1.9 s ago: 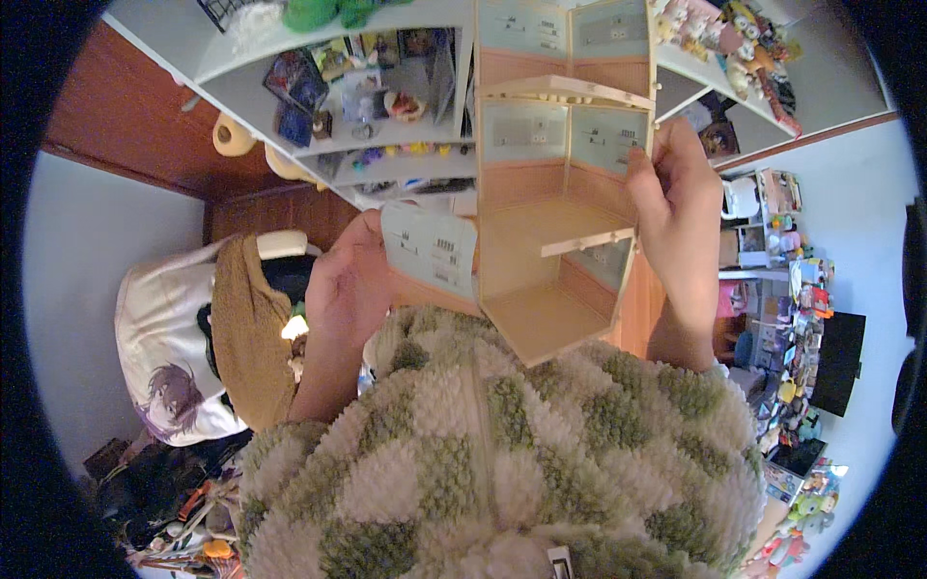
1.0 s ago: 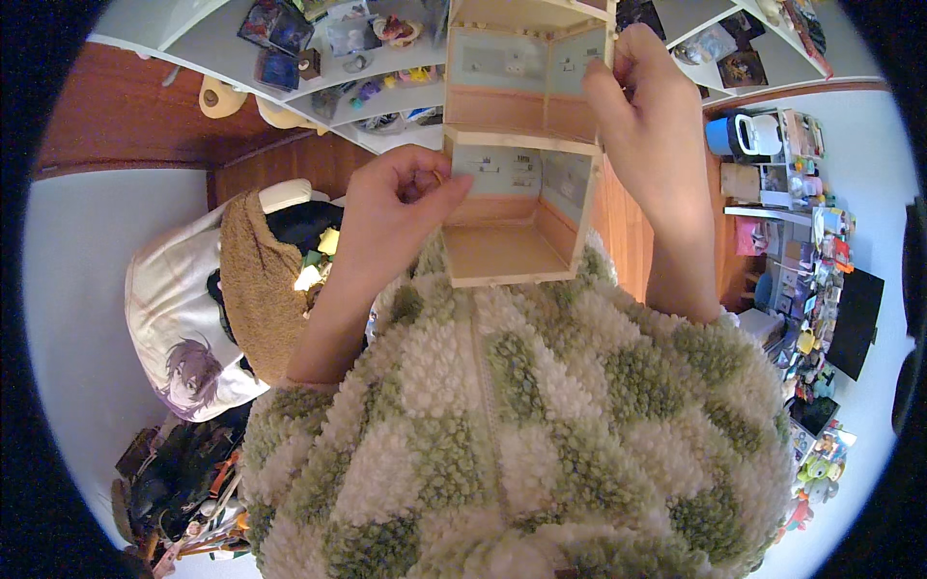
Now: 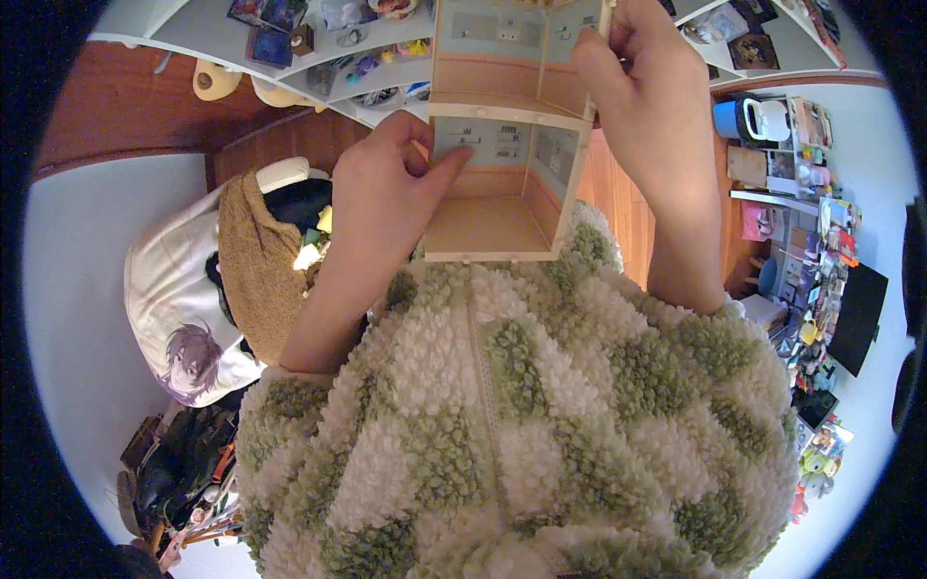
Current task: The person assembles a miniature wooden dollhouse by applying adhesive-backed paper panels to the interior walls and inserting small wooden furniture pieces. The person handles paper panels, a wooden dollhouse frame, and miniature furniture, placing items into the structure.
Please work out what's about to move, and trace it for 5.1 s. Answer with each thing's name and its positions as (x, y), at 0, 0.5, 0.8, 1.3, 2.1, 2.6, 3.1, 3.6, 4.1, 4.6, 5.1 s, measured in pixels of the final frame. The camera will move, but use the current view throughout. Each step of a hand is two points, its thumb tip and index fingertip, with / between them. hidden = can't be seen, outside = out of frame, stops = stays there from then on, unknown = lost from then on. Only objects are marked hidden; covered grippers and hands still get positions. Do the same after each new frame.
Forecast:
three-tier wooden dollhouse: (514, 80) (521, 80) (523, 75) (520, 69) (517, 56) (522, 61) (529, 71) (520, 68) (526, 69) (551, 50) (552, 65)
blue and pink wallpaper panel: (482, 156) (489, 156) (491, 152) (489, 146) (482, 137) (501, 145) (508, 156) (509, 147) (509, 137) (510, 127) (515, 143)
left hand: (458, 154)/(421, 150) (464, 157)/(427, 141) (466, 154)/(427, 140) (466, 146)/(427, 135) (464, 119)/(464, 95) (458, 169)/(482, 144) (475, 168)/(509, 144) (476, 163)/(509, 143) (476, 185)/(514, 169) (450, 188)/(482, 166) (453, 146)/(446, 103)
right hand: (591, 39)/(615, 40) (597, 36)/(622, 40) (602, 34)/(628, 41) (604, 31)/(627, 39) (600, 6)/(615, 6) (600, 4)/outside (599, 17)/(614, 13) (588, 13)/outside (598, 17)/(609, 2) (631, 8)/outside (645, 20)/(643, 5)

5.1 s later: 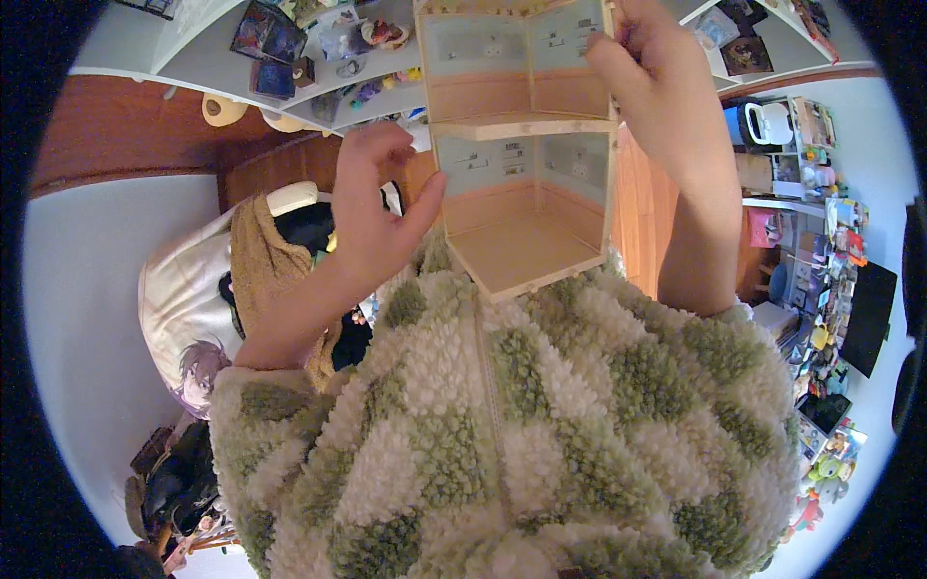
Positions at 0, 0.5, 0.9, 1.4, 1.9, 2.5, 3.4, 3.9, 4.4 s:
three-tier wooden dollhouse: (521, 98) (519, 108) (526, 114) (535, 117) (544, 53) hidden hidden hidden hidden
blue and pink wallpaper panel: (490, 177) (495, 189) (505, 197) (511, 200) (504, 174) hidden hidden hidden hidden
left hand: (437, 179)/(427, 140) (446, 158)/(462, 131) (508, 203)/(471, 133) (509, 223)/(470, 135) (474, 152)/(479, 128) outside outside outside (452, 56)/(451, 47)
right hand: (608, 44)/(608, 27) (589, 54)/(605, 39) (598, 56)/(617, 47) (611, 60)/(634, 57) (642, 41)/(670, 42) unknown

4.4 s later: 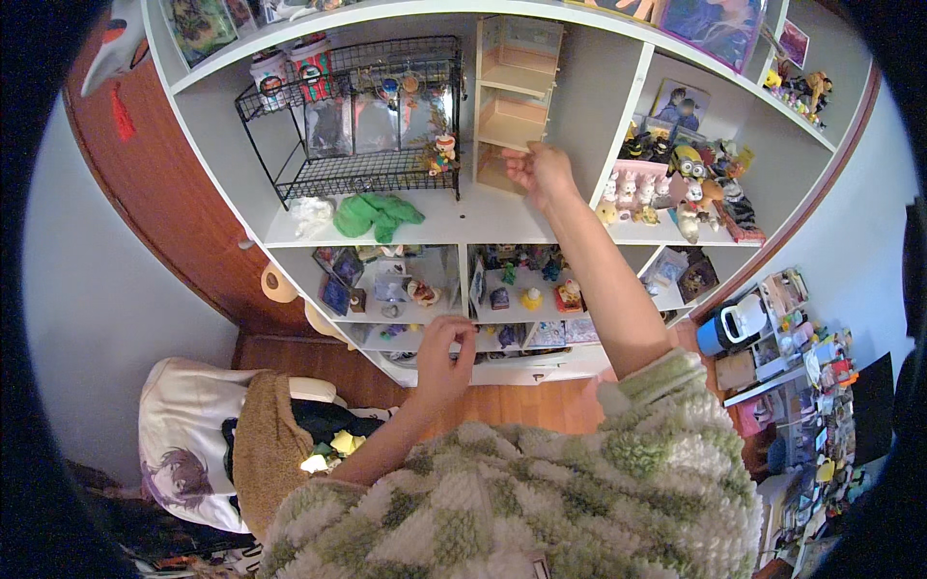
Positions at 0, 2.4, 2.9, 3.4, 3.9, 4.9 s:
bunch of yellow backing papers: (346, 443) (346, 443) (360, 448) (370, 452) (383, 468) (349, 468)
left hand: (470, 333)/(469, 328) (375, 462)/(376, 464) (386, 467)/(389, 468) (366, 455)/(379, 460) (387, 471)/(389, 474) (351, 479)/(348, 475)
right hand: (529, 141)/(515, 144) (207, 376)/(209, 375) (353, 436)/(362, 426) (377, 448)/(379, 442) (379, 452)/(376, 447) (386, 433)/(388, 434)

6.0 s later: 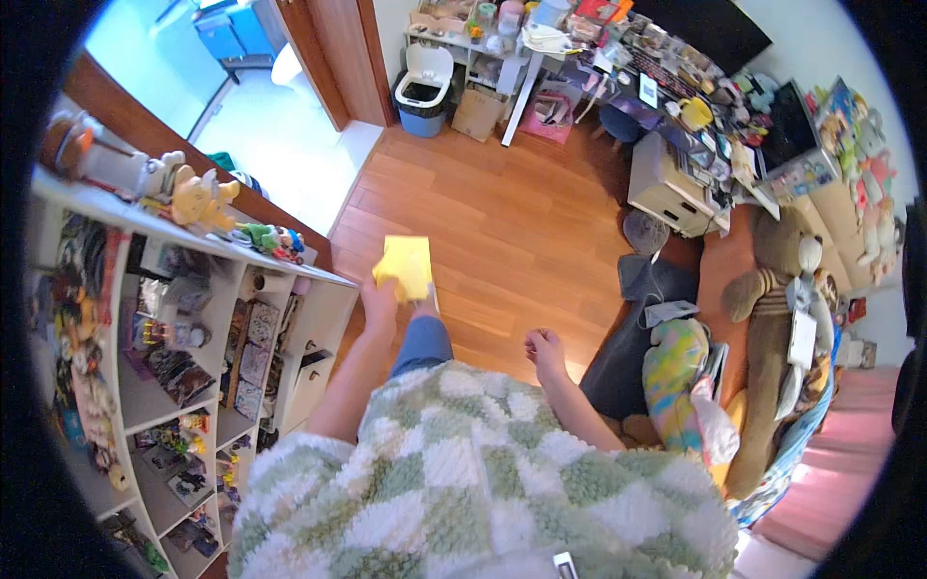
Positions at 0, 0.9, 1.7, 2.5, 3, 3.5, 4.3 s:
bunch of yellow backing papers: (406, 268) (418, 83) (413, 95) stops
single yellow backing paper: hidden (417, 114) (408, 145) (416, 168) (416, 160) (426, 91) hidden
left hand: (393, 279)/(388, 265) (412, 98)/(411, 101) (405, 192)/(405, 197) (425, 191)/(425, 191) (424, 183)/(419, 179) (426, 98)/(421, 98) (380, 83)/(367, 89)
right hand: (527, 333)/(530, 334) (502, 159)/(506, 158) (498, 180)/(502, 180) (484, 154)/(487, 150) (479, 155)/(483, 152) (471, 149)/(477, 150) (386, 103)/(378, 97)

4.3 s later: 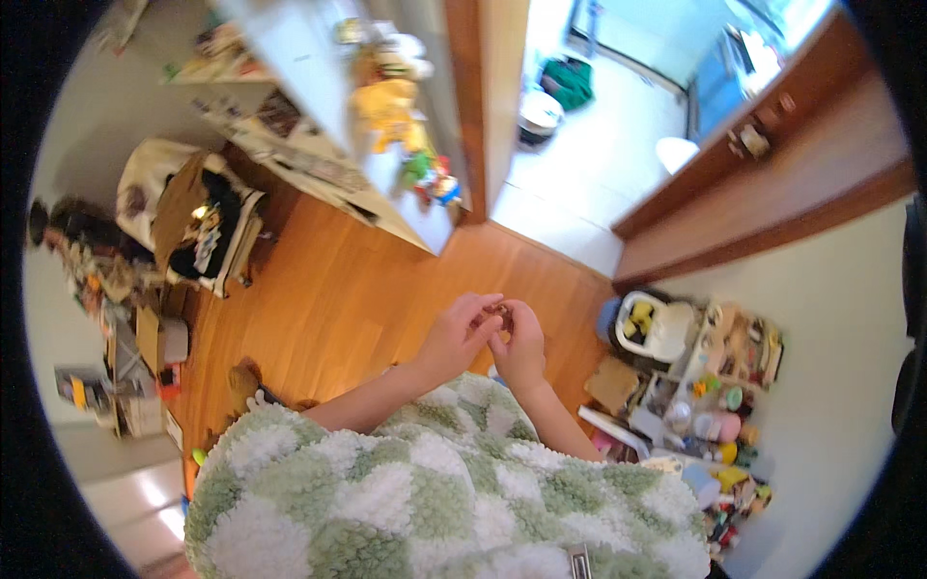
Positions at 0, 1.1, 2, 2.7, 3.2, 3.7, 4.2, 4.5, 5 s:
three-tier wooden dollhouse: hidden (139, 57) (175, 22) (161, 37) (133, 66) (107, 112) (131, 131) stops
small pearl ornament: hidden (180, 209) (198, 153) (184, 151) (179, 127) (164, 91) (154, 91) (156, 90) (156, 98)
left hand: (496, 320)/(498, 301) (162, 215)/(166, 209) (202, 20)/(202, 15) (187, 41)/(189, 29) (159, 65)/(166, 51) (140, 127)/(144, 107) (155, 162)/(159, 139) stops
right hand: (491, 322)/(500, 312) (191, 209)/(194, 211) (198, 150)/(200, 152) (185, 148)/(186, 149) (179, 126)/(179, 128) (165, 87)/(165, 87) (154, 87)/(155, 83) (155, 90)/(156, 86) (155, 93)/(158, 91)

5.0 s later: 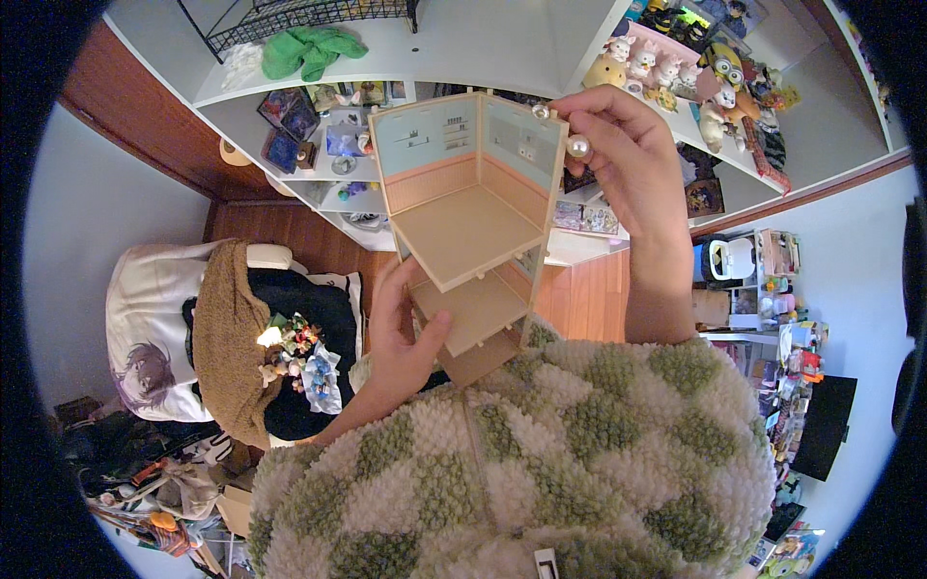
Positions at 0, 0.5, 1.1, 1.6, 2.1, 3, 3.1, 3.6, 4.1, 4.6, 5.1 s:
three-tier wooden dollhouse: (469, 255) (465, 262) (461, 261) (454, 252) (442, 241) outside outside outside outside stops
small pearl ornament: (562, 130) (558, 134) (553, 139) (542, 120) (537, 126) outside outside outside outside hidden hidden
left hand: (445, 313)/(417, 255) (442, 317)/(409, 263) (448, 317)/(413, 260) (444, 310)/(407, 256) (429, 303)/(392, 250) (464, 54)/outside (469, 56)/outside (491, 32)/outside (489, 1)/outside (477, 128)/(465, 93) (420, 326)/(411, 322)
right hand: (573, 112)/(553, 106) (542, 164)/(551, 125) (535, 151)/(560, 144) (536, 151)/(558, 133) (557, 143)/(563, 95) (589, 158)/(586, 147) (594, 161)/(590, 152) (589, 179)/(580, 174) (576, 191)/(568, 187) (562, 233)/(558, 232) (454, 328)/(453, 330)

